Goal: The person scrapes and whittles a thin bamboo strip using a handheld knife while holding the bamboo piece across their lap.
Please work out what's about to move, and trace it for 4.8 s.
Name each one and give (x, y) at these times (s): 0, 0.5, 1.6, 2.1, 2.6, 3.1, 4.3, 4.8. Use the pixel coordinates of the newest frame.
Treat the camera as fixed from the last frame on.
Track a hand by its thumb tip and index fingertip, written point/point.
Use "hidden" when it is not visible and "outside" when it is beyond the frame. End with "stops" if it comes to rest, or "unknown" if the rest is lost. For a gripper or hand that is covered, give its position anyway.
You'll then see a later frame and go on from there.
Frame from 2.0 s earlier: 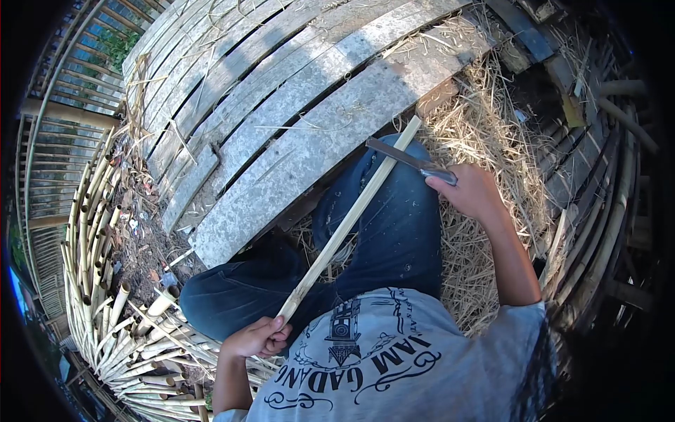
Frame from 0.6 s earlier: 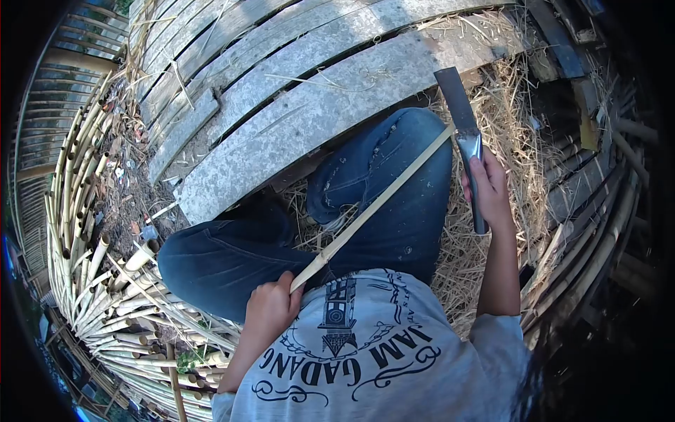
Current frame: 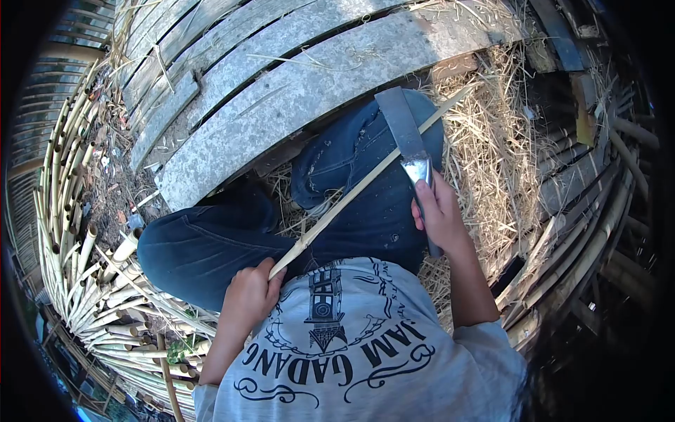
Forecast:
broad metal knife: (415, 162) (453, 156) (459, 157) (467, 149) (475, 143) (444, 161) (451, 161) (413, 188)
right hand: (419, 179)/(411, 188) (450, 167)/(440, 175) (461, 166)/(449, 182) (467, 159)/(457, 171) (476, 153)/(465, 167) (448, 172)/(438, 177) (446, 173)/(441, 180) (407, 207)/(406, 205)

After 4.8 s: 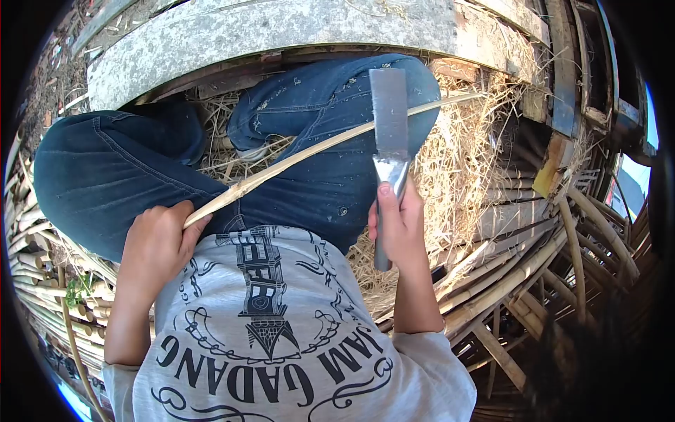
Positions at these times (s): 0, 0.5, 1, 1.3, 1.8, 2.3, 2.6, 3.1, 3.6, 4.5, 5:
thin bamboo strip: (323, 146) (318, 151) (320, 152) (322, 153) (321, 155) (320, 153) (320, 151) (318, 150) (319, 150) (341, 135) (344, 134)
broad metal knife: (392, 164) (438, 159) (439, 163) (443, 160) (445, 159) (434, 163) (431, 162) (427, 163) (377, 183) (383, 173) (383, 172)
left hand: (200, 217)/(183, 227) (197, 222)/(184, 224) (196, 222)/(183, 224) (201, 225)/(183, 228) (200, 225)/(185, 233) (196, 224)/(182, 234) (201, 222)/(184, 233) (206, 219)/(186, 233) (208, 218)/(190, 231) (231, 195)/(214, 202) (230, 195)/(211, 201)
right hand: (380, 182)/(375, 179) (425, 169)/(415, 171) (433, 173)/(420, 183) (437, 171)/(423, 174) (442, 171)/(427, 182) (432, 174)/(418, 183) (429, 176)/(413, 181) (415, 176)/(399, 182) (361, 206)/(357, 194) (371, 196)/(369, 191) (367, 196)/(368, 196)

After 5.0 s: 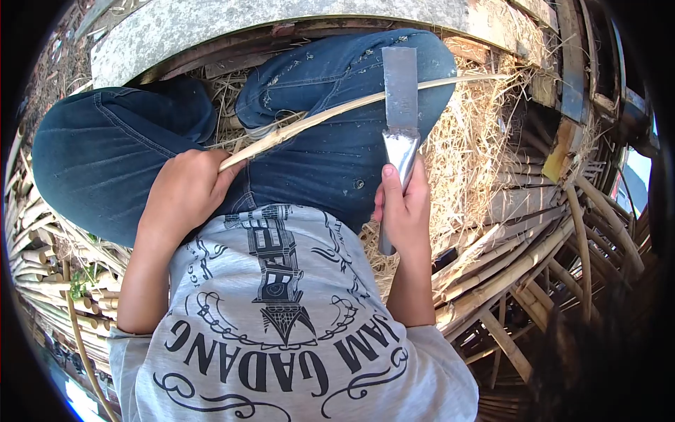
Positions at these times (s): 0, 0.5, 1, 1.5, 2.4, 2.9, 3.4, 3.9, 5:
thin bamboo strip: (362, 101) (355, 106) (354, 104) (355, 102) (371, 97) (376, 94) (377, 89) (374, 89) (368, 90)
broad metal knife: (402, 141) (387, 143) (405, 134) (400, 136) (420, 133) (368, 152) (366, 151) (404, 139) (387, 137)
left hand: (241, 164)/(221, 173) (240, 165)/(220, 178) (238, 166)/(223, 173) (244, 164)/(224, 174) (263, 152)/(246, 160) (265, 150)/(242, 163) stops
right hand: (386, 165)/(386, 167) (377, 171)/(376, 173) (391, 159)/(390, 163) (387, 159)/(384, 162) (403, 149)/(397, 153) (358, 178)/(357, 180) (355, 173)/(352, 172) (386, 160)/(375, 161) (390, 154)/(363, 169)

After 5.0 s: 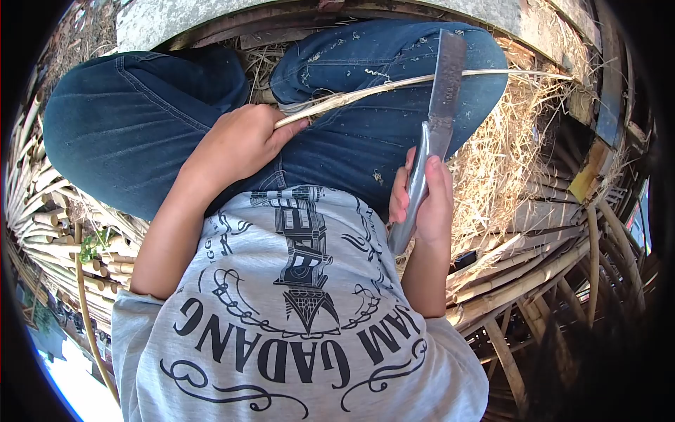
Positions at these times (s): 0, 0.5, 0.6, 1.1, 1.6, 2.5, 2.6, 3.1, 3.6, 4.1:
thin bamboo strip: (420, 79) (422, 77) (421, 78) (422, 77) (420, 76) (415, 75) (416, 75) (415, 72) (424, 74) (439, 79)
broad metal knife: (437, 132) (399, 137) (437, 136) (399, 145) (389, 150) (380, 143) (384, 142) (379, 139) (403, 137) (389, 149)
left hand: (303, 124)/(276, 138) (303, 122)/(277, 135) (303, 122)/(277, 134) (303, 119)/(275, 132) (306, 119)/(276, 133) (305, 120)/(277, 132) (306, 118)/(278, 131) (302, 116)/(276, 128) (310, 114)/(286, 125) (316, 110)/(292, 116)
right hand: (438, 150)/(407, 161) (398, 159)/(376, 167) (433, 156)/(406, 163) (403, 163)/(380, 181) (393, 168)/(374, 187) (364, 166)/(368, 176) (368, 166)/(369, 177) (364, 163)/(366, 175) (394, 162)/(377, 186) (390, 168)/(380, 196)

